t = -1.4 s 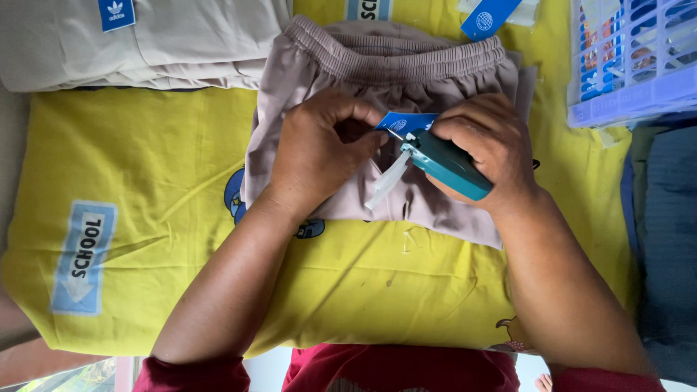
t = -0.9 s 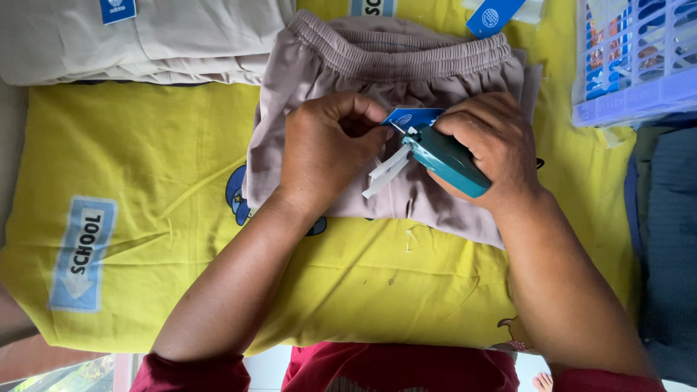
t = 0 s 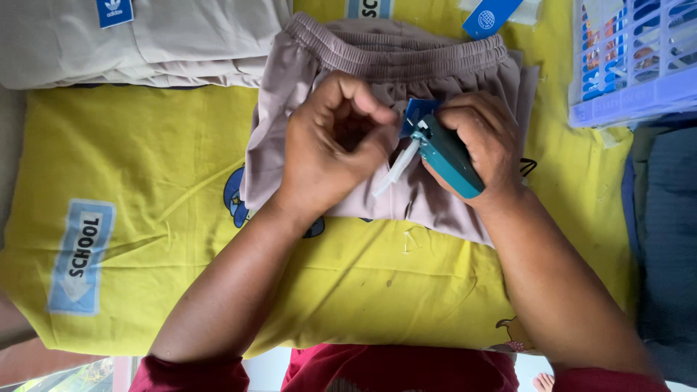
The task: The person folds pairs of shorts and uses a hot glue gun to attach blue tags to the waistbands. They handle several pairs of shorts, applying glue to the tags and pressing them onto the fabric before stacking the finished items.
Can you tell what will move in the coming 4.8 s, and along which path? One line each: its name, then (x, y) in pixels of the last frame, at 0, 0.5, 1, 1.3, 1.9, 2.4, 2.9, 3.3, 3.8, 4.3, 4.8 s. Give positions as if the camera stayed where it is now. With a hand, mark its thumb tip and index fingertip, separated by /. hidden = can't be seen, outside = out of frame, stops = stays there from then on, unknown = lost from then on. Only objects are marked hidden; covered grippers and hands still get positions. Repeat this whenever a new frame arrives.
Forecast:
teal tagging gun: (449, 156) (446, 159) (447, 161) (445, 162) (447, 163) (444, 165) (437, 170) (438, 167) (529, 155) (588, 208) (609, 258)
blue clothing tag: (419, 115) (416, 119) (414, 131) (414, 130) (419, 127) (418, 127) (420, 127) (414, 127) (410, 117) stops
left hand: (394, 130)/(377, 108) (399, 126)/(363, 100) (403, 140)/(384, 73) (404, 149)/(384, 52) (406, 147)/(379, 50) (405, 148)/(379, 50) (404, 150)/(381, 53) (394, 139)/(364, 37) (385, 124)/(370, 55) (285, 96)/(253, 88) (307, 106)/(302, 87)
right hand: (422, 131)/(437, 130) (416, 138)/(432, 126) (410, 144)/(428, 128) (411, 137)/(426, 132) (409, 140)/(440, 146) (418, 139)/(433, 142) (416, 142)/(439, 149) (422, 145)/(432, 137) (505, 123)/(523, 114) (568, 200)/(604, 171) (549, 187)/(589, 136)

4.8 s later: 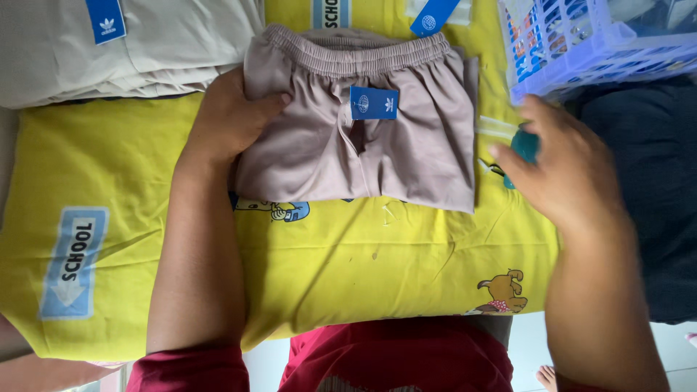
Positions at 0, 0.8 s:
left hand: (284, 99)/(278, 87) (263, 98)/(279, 64)
right hand: (496, 149)/(519, 104) (436, 83)/(439, 51)

